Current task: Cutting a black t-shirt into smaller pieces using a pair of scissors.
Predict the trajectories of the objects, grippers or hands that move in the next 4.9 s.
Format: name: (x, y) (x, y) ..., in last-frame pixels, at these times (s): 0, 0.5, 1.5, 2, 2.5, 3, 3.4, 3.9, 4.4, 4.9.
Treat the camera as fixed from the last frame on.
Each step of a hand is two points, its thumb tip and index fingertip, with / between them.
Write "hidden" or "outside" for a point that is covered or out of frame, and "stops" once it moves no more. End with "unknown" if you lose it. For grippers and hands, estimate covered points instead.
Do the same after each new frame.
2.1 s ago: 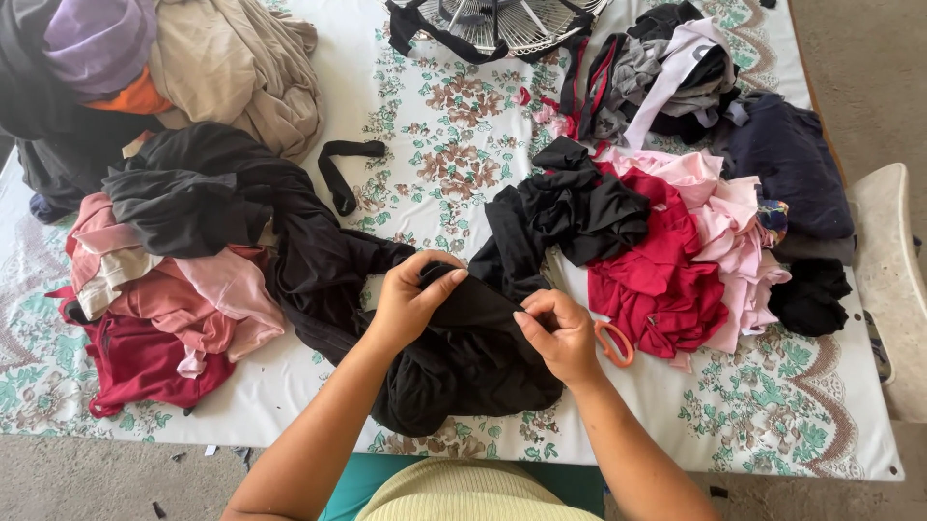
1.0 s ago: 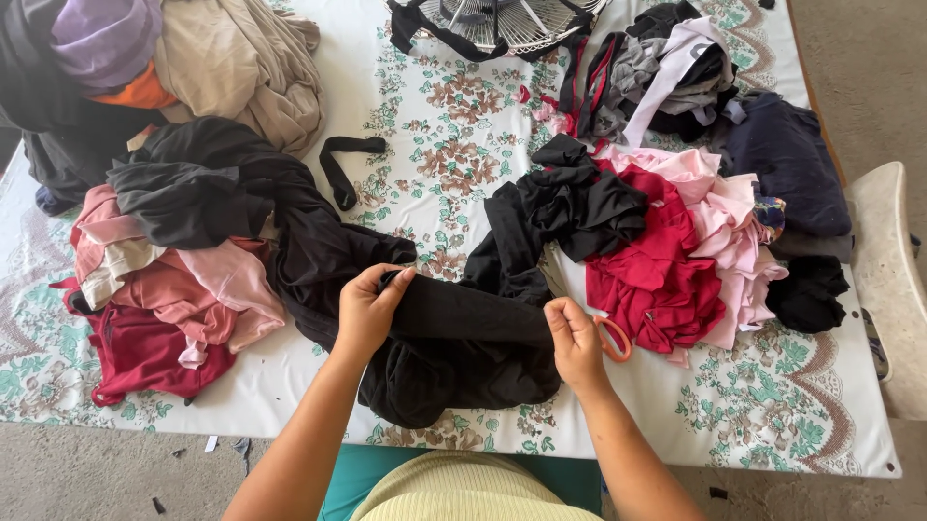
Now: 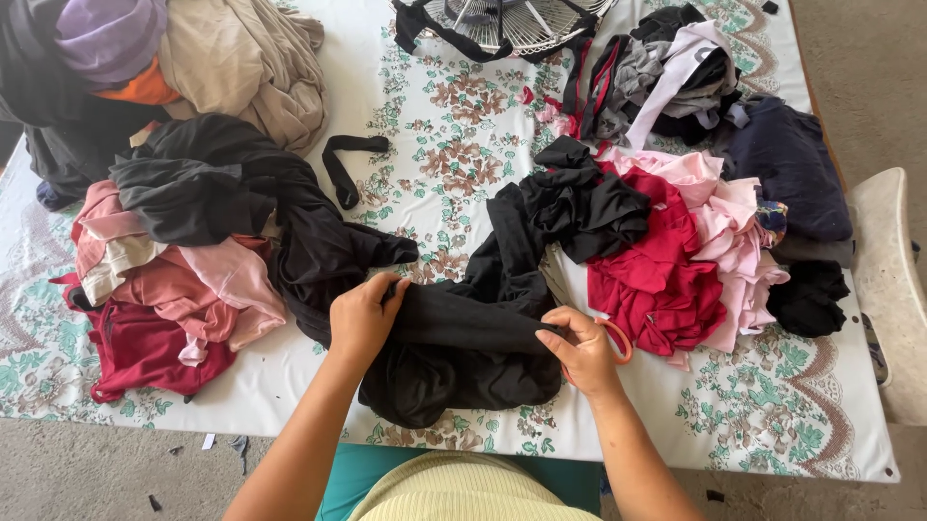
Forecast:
orange-handled scissors: (614, 334) (614, 334) (628, 314) (598, 312) stops
left hand: (405, 280)/(401, 280) (527, 345)/(537, 317) (499, 290)/(502, 286) (512, 304)/(518, 297) (518, 308)/(526, 299) (527, 309)/(533, 295) (531, 306)/(535, 291) (501, 308)/(481, 303) (507, 300)/(514, 291) (517, 309)/(519, 294)
right hand: (533, 334)/(541, 331) (535, 339)/(536, 325) (670, 345)/(637, 309) (646, 345)/(610, 298) (638, 332)/(606, 306) (628, 358)/(601, 311) (619, 354)/(597, 310) (637, 342)/(611, 315) (632, 336)/(606, 314) (627, 352)/(606, 314)

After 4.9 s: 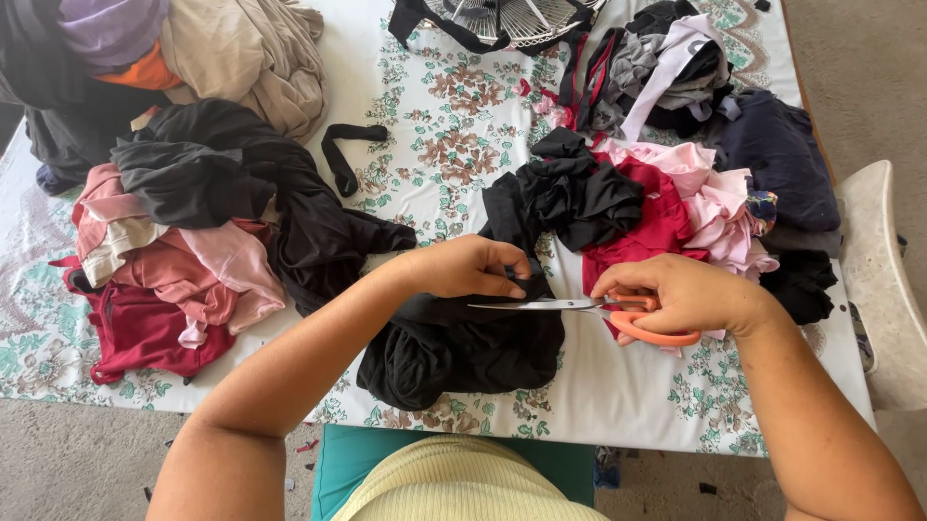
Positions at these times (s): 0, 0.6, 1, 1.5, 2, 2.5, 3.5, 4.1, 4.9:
black t-shirt with white print: (461, 339) (461, 338) (462, 337) (462, 333) (462, 336) (463, 338) (463, 344) (464, 333) (469, 319)
orange-handled scissors: (595, 304) (584, 307) (589, 306) (596, 308) (592, 308) (587, 309) (577, 312) (579, 314) (559, 322)
left hand: (516, 299)/(518, 285) (523, 299)/(526, 283) (519, 284)/(516, 277) (492, 290)/(492, 279) (501, 293)/(506, 281) (503, 298)/(511, 284) (516, 302)/(522, 287) (479, 220)/(476, 245) (476, 243)/(469, 252)
right hand: (625, 343)/(605, 306) (610, 352)/(590, 309) (619, 343)/(595, 309) (627, 346)/(601, 312) (620, 350)/(597, 311) (612, 348)/(593, 313) (606, 350)/(585, 308) (598, 357)/(583, 316) (563, 373)/(560, 318)

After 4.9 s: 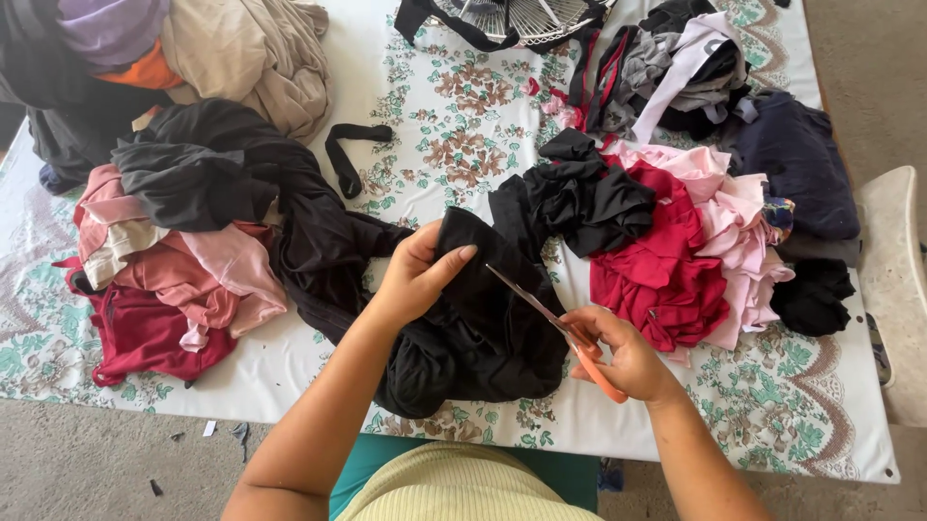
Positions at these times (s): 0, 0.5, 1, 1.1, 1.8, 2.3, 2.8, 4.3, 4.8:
black t-shirt with white print: (472, 324) (471, 325) (471, 328) (471, 329) (470, 339) (468, 346) (468, 351) (486, 353) (464, 320)
orange-handled scissors: (562, 327) (564, 328) (560, 324) (561, 324) (564, 323) (562, 320) (555, 326) (618, 299) (594, 266)
left hand: (479, 248)/(472, 257) (472, 250)/(467, 249) (480, 261)/(482, 240) (476, 265)/(480, 243) (490, 287)/(490, 279) (493, 302)/(494, 292) (490, 317)/(503, 292) (471, 379)/(515, 310) (420, 265)/(426, 248)
right hand: (566, 378)/(564, 322) (560, 382)/(562, 332) (551, 375)/(553, 327) (552, 375)/(554, 329) (550, 379)/(553, 330) (548, 381)/(549, 328) (546, 380)/(536, 331) (609, 352)/(637, 315) (556, 361)/(563, 319)

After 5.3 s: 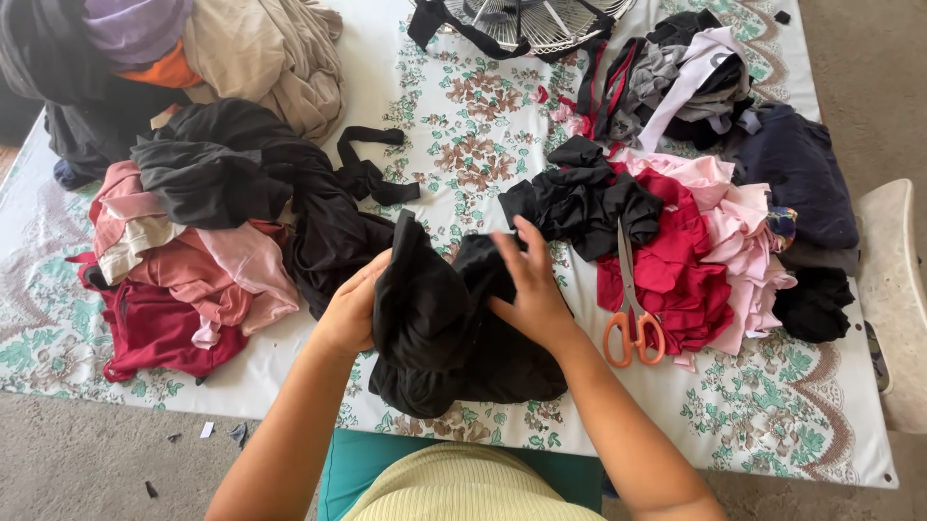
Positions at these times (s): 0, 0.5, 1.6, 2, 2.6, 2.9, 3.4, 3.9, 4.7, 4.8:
black t-shirt with white print: (456, 318) (470, 305) (467, 213) (460, 210) (467, 219) (476, 257) (459, 266) (455, 287) (466, 278) (470, 278)
long black fabric strip: (517, 203) (517, 203) (517, 203) (517, 203) (517, 203) (517, 203) (517, 203) (517, 203) (530, 133) (513, 111)
left hand: (387, 270)/(408, 252) (406, 221)/(432, 248) (434, 144)/(408, 142) (441, 238)/(420, 206) (432, 246)/(435, 230) (483, 389)/(507, 360) (430, 347)/(420, 323) (444, 296)/(432, 294) (495, 156)/(495, 162) (462, 117)/(466, 117)
right hand: (495, 297)/(496, 232) (523, 243)/(520, 235) (526, 207)/(529, 178) (506, 253)/(508, 236) (515, 235)/(513, 214) (563, 369)/(550, 370) (502, 316)/(521, 289) (571, 380)/(570, 366) (546, 344)/(554, 338) (564, 333)/(564, 329)

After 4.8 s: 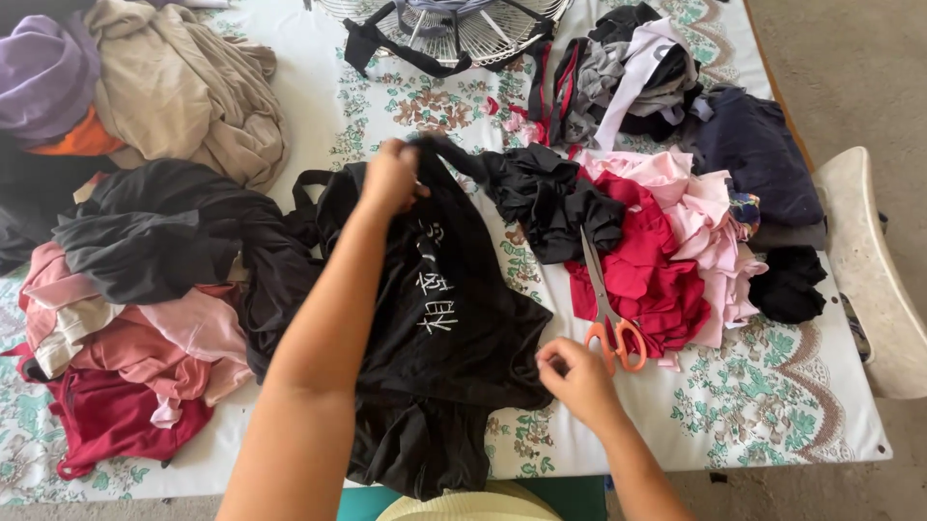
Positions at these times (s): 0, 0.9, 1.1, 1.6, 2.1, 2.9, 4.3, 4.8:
black t-shirt with white print: (439, 321) (430, 326) (426, 327) (420, 300) (403, 291) (400, 288) (399, 280) (397, 280)
orange-handled scissors: (604, 305) (604, 305) (604, 305) (604, 305) (604, 305) (611, 317) (540, 375) (526, 359)
left hand: (408, 152)/(413, 150) (423, 308)/(418, 264) (459, 271)/(452, 239) (451, 234)/(443, 189) (480, 383)/(489, 336) (495, 340)/(496, 288) (483, 314)/(481, 312) (488, 314)/(487, 308)
right hand: (543, 367)/(543, 363) (532, 354)/(538, 337) (537, 353)/(542, 327) (558, 314)/(546, 301) (523, 363)/(518, 342) (614, 370)/(624, 329) (559, 391)/(543, 390) (533, 377)/(521, 377)

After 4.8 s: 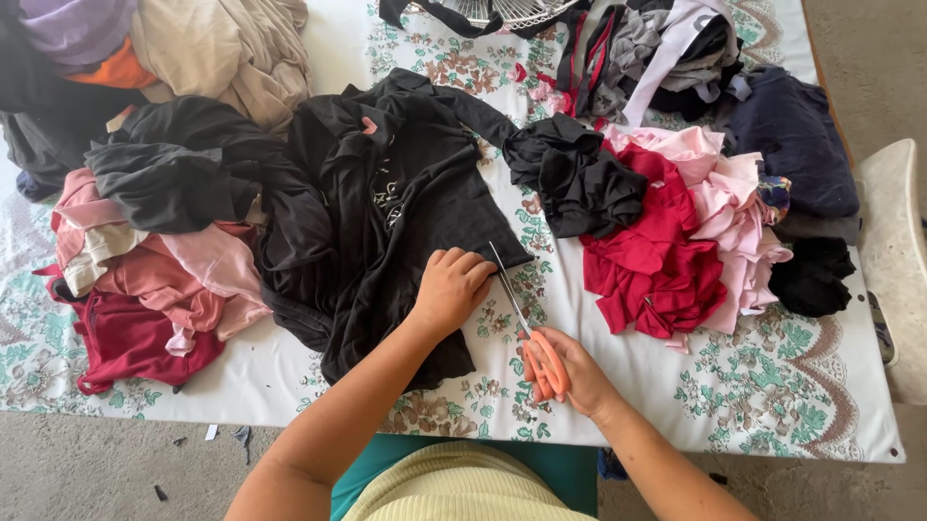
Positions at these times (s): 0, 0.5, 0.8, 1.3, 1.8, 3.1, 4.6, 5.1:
black t-shirt with white print: (406, 232) (404, 233) (405, 233) (406, 231) (406, 231) (406, 238) (419, 257) (420, 260)
orange-handled scissors: (527, 327) (522, 315) (524, 318) (522, 312) (523, 312) (520, 302) (529, 326) (527, 321)
left hand: (493, 275)/(492, 269) (496, 270)/(496, 267) (498, 271)/(495, 269) (496, 272)/(496, 267) (495, 272)/(496, 268) (484, 320)/(500, 295) (499, 348)/(504, 347) (498, 350)/(502, 352)
right hand: (533, 341)/(521, 342) (532, 328)/(525, 350) (531, 329)/(526, 345) (529, 321)/(526, 343) (525, 320)/(522, 339) (522, 310)/(524, 327) (532, 346)/(540, 336) (531, 341)/(540, 336)

